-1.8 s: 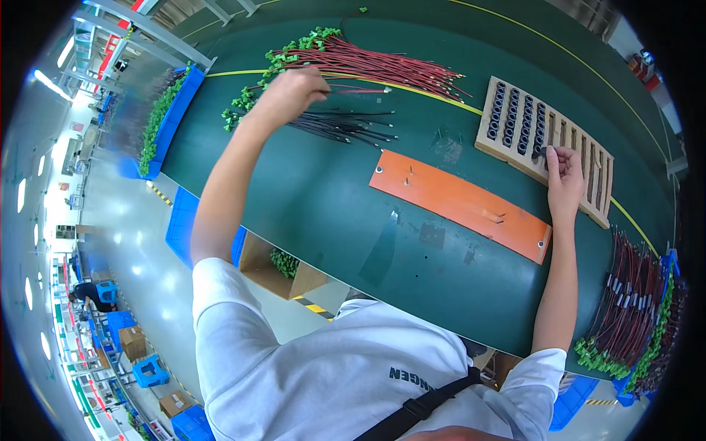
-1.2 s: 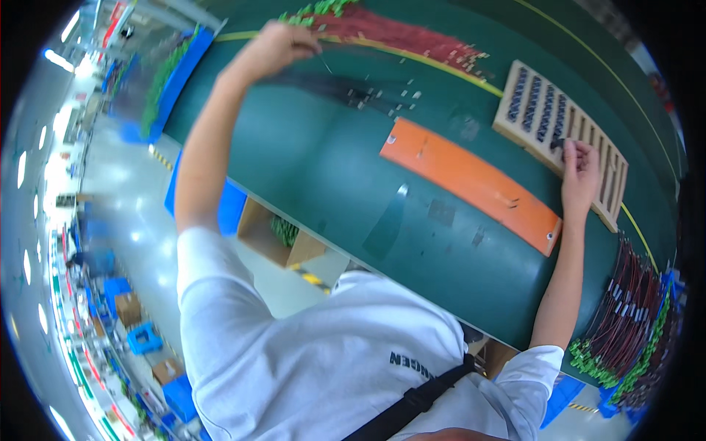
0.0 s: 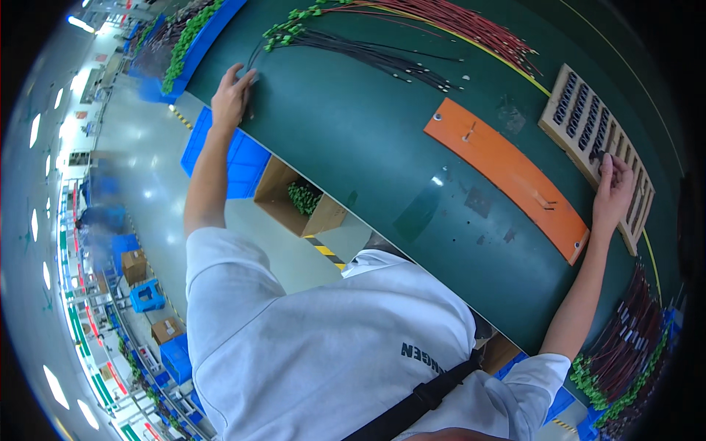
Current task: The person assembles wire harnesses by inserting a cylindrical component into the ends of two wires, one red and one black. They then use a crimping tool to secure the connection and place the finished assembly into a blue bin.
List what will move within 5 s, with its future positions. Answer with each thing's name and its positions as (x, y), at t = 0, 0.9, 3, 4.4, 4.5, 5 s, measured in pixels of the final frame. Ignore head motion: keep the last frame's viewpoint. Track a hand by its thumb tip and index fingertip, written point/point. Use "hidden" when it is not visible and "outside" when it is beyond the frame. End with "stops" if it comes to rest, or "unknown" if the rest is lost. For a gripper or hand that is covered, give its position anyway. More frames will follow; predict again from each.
red wire with green connector: (253, 57) (376, 35) hidden hidden (310, 25) (311, 5)
dark cylindrical ferrite core: (601, 158) (601, 164) hidden (601, 266) (565, 297) (509, 320)
left hand: (250, 80)/(255, 68) (365, 39)/(369, 37) (321, 21)/(330, 32) (323, 15)/(325, 12) (332, 14)/(334, 10) (310, 8)/(308, 3)

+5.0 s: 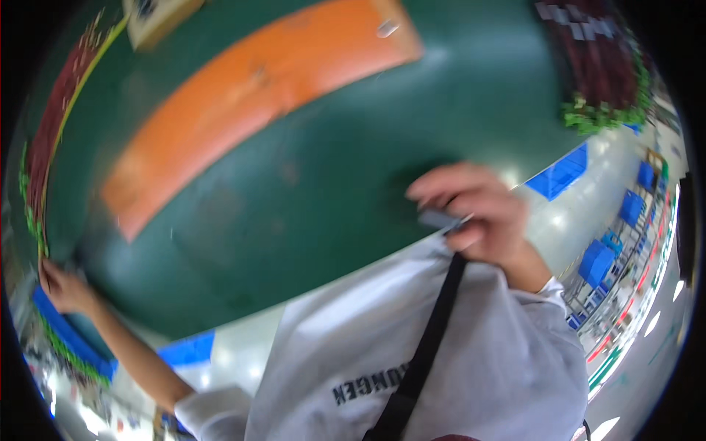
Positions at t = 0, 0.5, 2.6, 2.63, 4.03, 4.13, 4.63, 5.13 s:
red wire with green connector: (42, 256) hidden (88, 194) (88, 197) outside outside (205, 0) (185, 70)
black wire with green connector: hidden hidden (128, 104) (126, 107) outside outside (186, 18) (181, 73)
dark cylindrical ferrite core: (440, 218) (422, 221) outside outside (197, 30) outside (128, 98) (148, 119)
right hand: (442, 253)/(448, 200) (414, 238)/(431, 202) outside outside outside outside (121, 69)/(112, 90) (144, 100)/(131, 111)

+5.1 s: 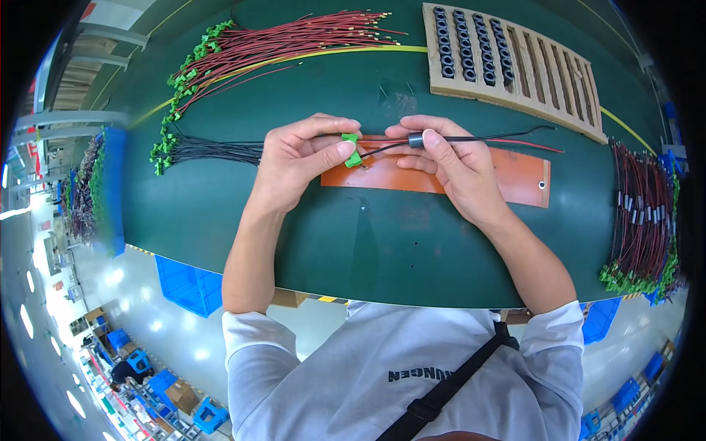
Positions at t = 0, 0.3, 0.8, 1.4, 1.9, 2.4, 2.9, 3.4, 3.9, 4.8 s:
red wire with green connector: (458, 139) (461, 144) (463, 145) (469, 148) (469, 154) (488, 165) (332, 95) (322, 116) (328, 115) (374, 80)
black wire with green connector: (455, 138) (455, 144) (452, 145) (453, 146) (456, 151) (398, 138) (356, 102) (326, 115) (340, 103) (368, 81)
dark cylindrical ferrite core: (417, 140) (410, 149) (409, 153) (407, 152) (404, 154) (398, 162) (398, 157) (394, 167) (406, 163) (411, 147)
left hand: (349, 147)/(356, 127) (342, 150)/(349, 138) (344, 149)/(351, 140) (346, 181)/(345, 159) (352, 170)/(350, 157) (354, 168)/(356, 143) (370, 160)/(393, 134) (260, 107)/(272, 76) (250, 118)/(254, 101) (367, 150)/(357, 147)
right hand: (430, 131)/(402, 121) (423, 141)/(397, 133) (422, 140)/(397, 139) (419, 143)/(396, 141) (414, 152)/(392, 143) (390, 167)/(385, 154) (386, 168)/(386, 159) (385, 164)/(385, 161) (396, 148)/(395, 155) (412, 123)/(401, 142)

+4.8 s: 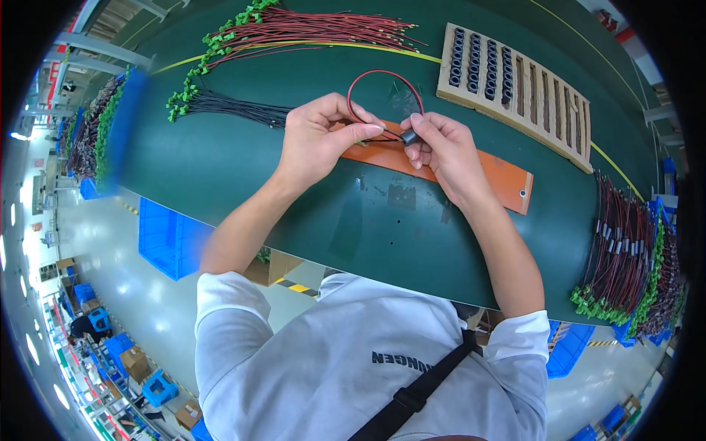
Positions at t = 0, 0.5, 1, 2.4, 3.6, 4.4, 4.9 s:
red wire with green connector: (392, 73) (396, 82) (405, 96) (440, 155) (439, 158) (425, 155) (423, 157)
black wire with green connector: (386, 73) (387, 82) (398, 95) (440, 157) (438, 159) (425, 157) (423, 158)
dark cylindrical ferrite core: (410, 136) (412, 134) (411, 135) hidden (433, 155) (415, 152) (418, 155)
left hand: (373, 129)/(365, 124) (379, 143)/(372, 140) (406, 149)/(404, 139) (460, 160)/(460, 163) (462, 164)/(459, 172) (395, 162)/(403, 141) (405, 157)/(415, 140)
right hand: (416, 115)/(403, 130) (420, 112)/(406, 124) (423, 128)/(413, 126) (490, 164)/(481, 168) (487, 166)/(479, 166) (487, 174)/(494, 182) (480, 174)/(487, 184)

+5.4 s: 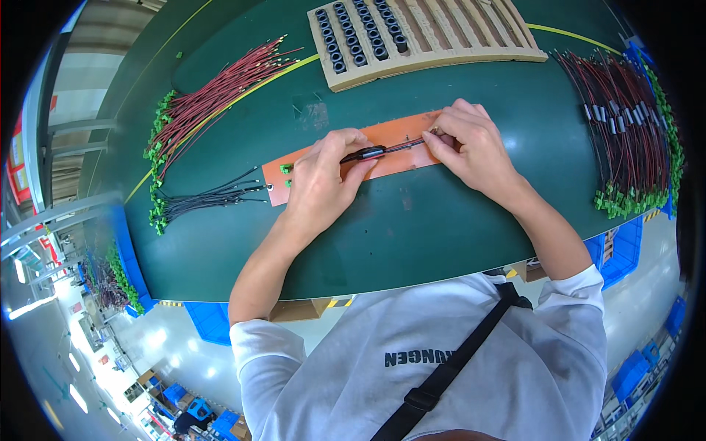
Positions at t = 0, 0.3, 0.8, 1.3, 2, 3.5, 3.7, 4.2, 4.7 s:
red wire with green connector: (370, 153) (376, 149) (381, 148) (389, 141) (396, 131) (390, 138) (384, 156) (379, 147) (377, 147)
black wire with green connector: (370, 154) (376, 151) (381, 150) (388, 144) (396, 135) (390, 141) (383, 157) (379, 150) (378, 149)
dark cylindrical ferrite core: (371, 152) (384, 147) (395, 145) hidden hidden hidden (391, 154) (392, 144) (397, 144)
left hand: (369, 160)/(357, 136) (382, 155)/(368, 133) (389, 150)/(380, 135) (434, 135)/(433, 134) (441, 127)/(441, 130) (439, 136)/(441, 132) (435, 138)/(437, 134) (379, 160)/(378, 121) (298, 188)/(293, 173)
right hand: (430, 137)/(440, 137) (433, 138)/(442, 138) (455, 124)/(470, 134) (457, 126)/(470, 136) (466, 115)/(468, 120) (450, 120)/(463, 127) (450, 122)/(462, 130) (454, 112)/(469, 124) (459, 110)/(475, 122)

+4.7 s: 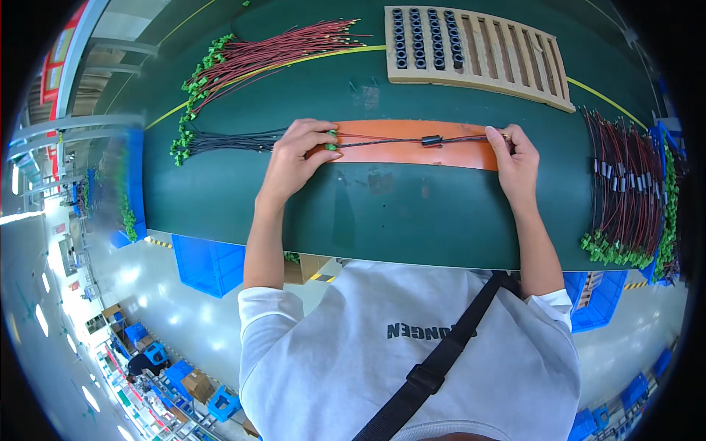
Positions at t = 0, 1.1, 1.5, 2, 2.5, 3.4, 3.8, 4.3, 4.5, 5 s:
left hand: (334, 153)/(335, 138) (327, 161)/(328, 147) (329, 161)/(329, 150) (321, 144)/(319, 134) (327, 136)/(329, 127) (426, 149)/(431, 134) (430, 149)/(430, 134) (430, 147)/(433, 132) (427, 141)/(431, 126) (423, 143)/(425, 127)

